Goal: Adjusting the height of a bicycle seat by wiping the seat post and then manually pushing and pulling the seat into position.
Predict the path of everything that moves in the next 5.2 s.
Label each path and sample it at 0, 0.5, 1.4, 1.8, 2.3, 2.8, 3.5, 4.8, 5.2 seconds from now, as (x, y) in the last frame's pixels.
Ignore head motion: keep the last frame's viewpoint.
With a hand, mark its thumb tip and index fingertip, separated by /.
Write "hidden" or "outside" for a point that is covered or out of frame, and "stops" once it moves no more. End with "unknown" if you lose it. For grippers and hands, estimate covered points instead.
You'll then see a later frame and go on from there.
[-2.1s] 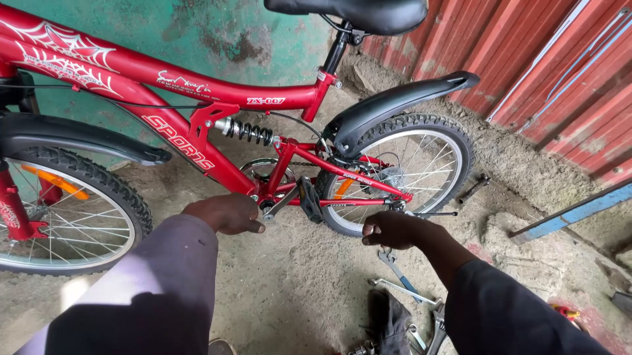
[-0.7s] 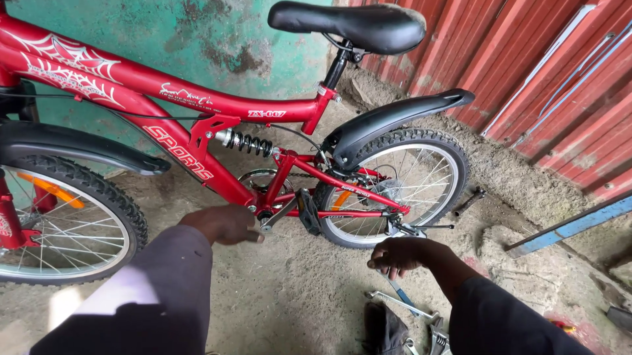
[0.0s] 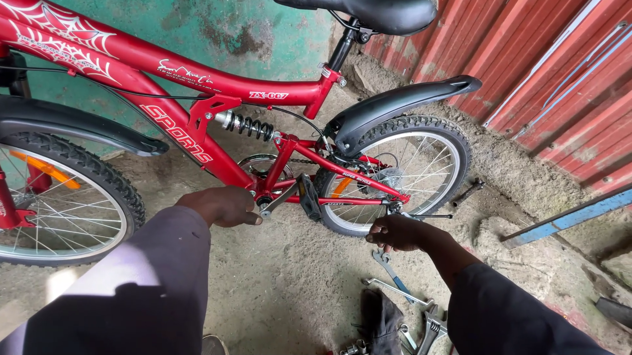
dark cloth rag: (380, 319) (380, 319) (380, 319) (377, 306) (342, 238) (334, 260) (353, 254) (357, 266) (360, 262)
left hand: (259, 223)/(251, 214) (260, 221)/(254, 212) (366, 203)/(357, 198) (339, 280)/(331, 296) (322, 233)/(322, 230) (321, 225)/(356, 242) (318, 222)/(322, 226) (361, 233)/(364, 234) (352, 235)/(360, 230)
right hand: (368, 239)/(372, 237) (368, 240)/(372, 238) (370, 205)/(365, 185) (370, 326)/(376, 334) (312, 228)/(309, 224) (340, 283)/(335, 242) (364, 238)/(364, 243) (371, 243)/(357, 243) (379, 225)/(363, 219)

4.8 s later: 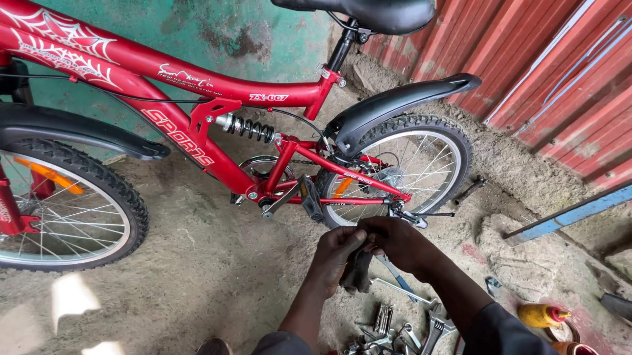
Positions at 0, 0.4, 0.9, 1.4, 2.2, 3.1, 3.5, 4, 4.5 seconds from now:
dark cloth rag: (358, 268) (361, 263) (352, 270) (353, 267) (361, 271) (352, 280) (352, 278) (359, 274) (372, 246)
left hand: (363, 235)/(366, 235) (354, 236)/(361, 231) (349, 233)/(355, 232) (347, 240)/(354, 248) (353, 245)/(356, 250) (366, 237)/(370, 239) (361, 240)/(367, 241) (359, 242)/(361, 242) (350, 263)/(349, 263)
right hand: (373, 244)/(359, 244) (381, 226)/(365, 220) (371, 249)/(386, 244) (372, 247)/(379, 249) (375, 257)/(381, 263) (369, 242)/(374, 237) (371, 244)/(375, 240) (374, 242)/(376, 245) (410, 208)/(413, 204)

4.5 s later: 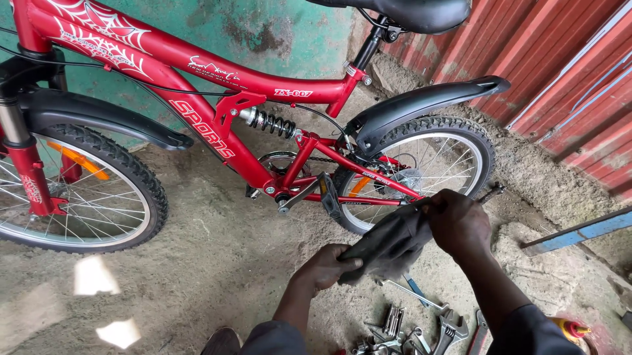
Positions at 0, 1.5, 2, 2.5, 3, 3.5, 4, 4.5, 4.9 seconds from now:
dark cloth rag: (389, 246) (346, 290) (362, 280) (349, 282) (354, 277) (363, 281) (357, 271) (358, 279) (361, 272)
left hand: (364, 262)/(363, 261) (369, 253)/(368, 243) (366, 245)/(363, 237) (368, 246)/(359, 242) (366, 249)/(356, 242) (374, 260)/(369, 252) (368, 238)/(369, 228) (375, 245)/(370, 236) (366, 239)/(368, 236)
right hand: (429, 210)/(431, 205) (373, 248)/(369, 252) (371, 248)/(370, 254) (373, 250)/(372, 258) (383, 244)/(381, 254) (378, 241)/(379, 244) (375, 237)/(375, 244) (378, 236)/(380, 249) (378, 238)/(380, 255)

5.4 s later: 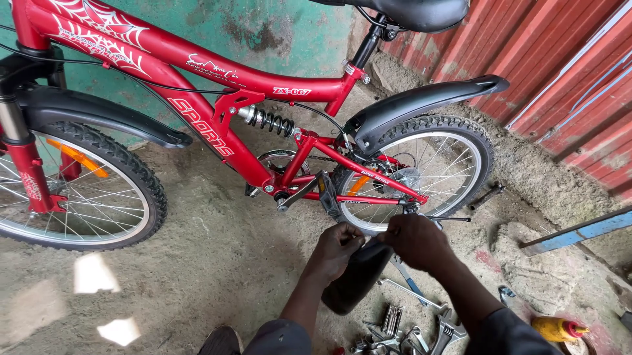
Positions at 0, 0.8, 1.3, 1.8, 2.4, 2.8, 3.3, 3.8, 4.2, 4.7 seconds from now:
dark cloth rag: (357, 276) (368, 265) stops
black bicycle pedal: (328, 194) (328, 194) (328, 194) (320, 187) (332, 197) (339, 208) (322, 188) (323, 192) (323, 195) (323, 200)
left hand: (359, 236)/(359, 233) (280, 205)/(270, 194) (226, 147)/(229, 157) (26, 101)/outside (21, 98)/outside (13, 91)/outside (120, 118)/(69, 95) (266, 160)/(280, 131) (274, 163)/(282, 131) (314, 214)/(334, 176)
right hand: (385, 233)/(389, 234) (371, 211)/(374, 207) (333, 196)/(347, 183) (305, 201)/(327, 180) (327, 213)/(337, 193) (335, 226)/(347, 207) (311, 205)/(326, 188) (314, 218)/(325, 206) (314, 223)/(328, 205) (329, 205)/(330, 197)

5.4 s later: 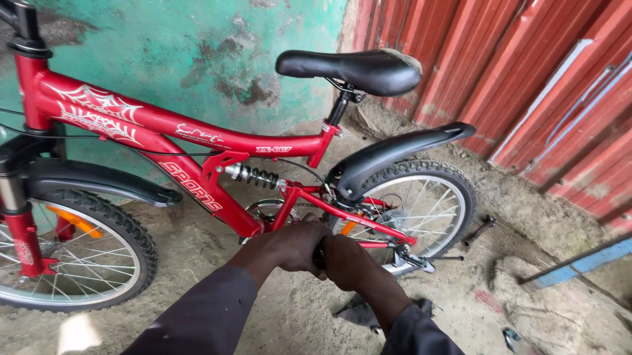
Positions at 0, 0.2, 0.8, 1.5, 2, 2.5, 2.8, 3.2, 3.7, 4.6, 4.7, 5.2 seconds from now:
black bicycle pedal: (320, 254) (314, 240) (316, 240) (317, 243) (318, 239) (317, 238) (315, 241) (317, 246) (317, 241) stops
left hand: (324, 283)/(325, 253) (319, 250)/(325, 228) (140, 185)/(157, 206) (131, 182)/(100, 168) (135, 187)/(104, 171) (164, 195)/(145, 182) (127, 170)/(100, 171) (122, 176)/(102, 175) (155, 195)/(141, 182) (183, 206)/(182, 202) (211, 220)/(206, 222) (314, 308)/(319, 318)
right hand: (332, 259)/(332, 255) (321, 264)/(323, 258) (313, 267)/(325, 257) (309, 264)/(328, 261) (311, 262)/(327, 263) (311, 257)/(328, 259) (307, 260)/(323, 260) (310, 262)/(326, 259) (308, 258)/(326, 261) (308, 256)/(322, 258) (310, 263)/(326, 260) (312, 260)/(327, 239)

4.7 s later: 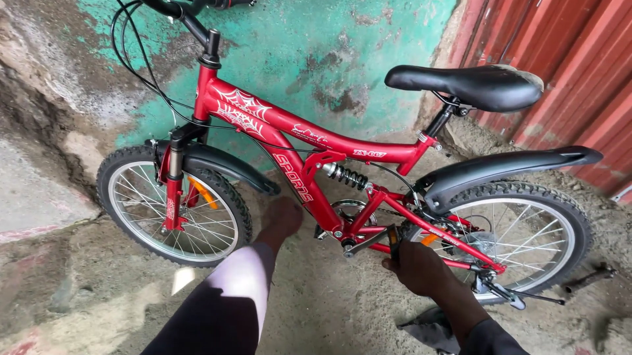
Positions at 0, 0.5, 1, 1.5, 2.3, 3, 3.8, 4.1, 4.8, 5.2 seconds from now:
left hand: (299, 208)/(293, 210) (379, 310)/(383, 321) (368, 340)/(373, 346) (384, 247)/(380, 251) (392, 243)/(370, 231) (390, 250)/(397, 250) (431, 220)/(400, 197) (380, 191)/(356, 193) (404, 219)/(395, 212) (380, 226)/(377, 237)
right hand: (385, 263)/(400, 263) (387, 260)/(403, 244) (390, 259)/(402, 247) (423, 255)/(425, 257) (410, 257)/(416, 241) (404, 244)/(404, 241) (478, 207)/(469, 206) (396, 221)/(393, 204) (413, 225)/(414, 205) (412, 224)/(408, 239)

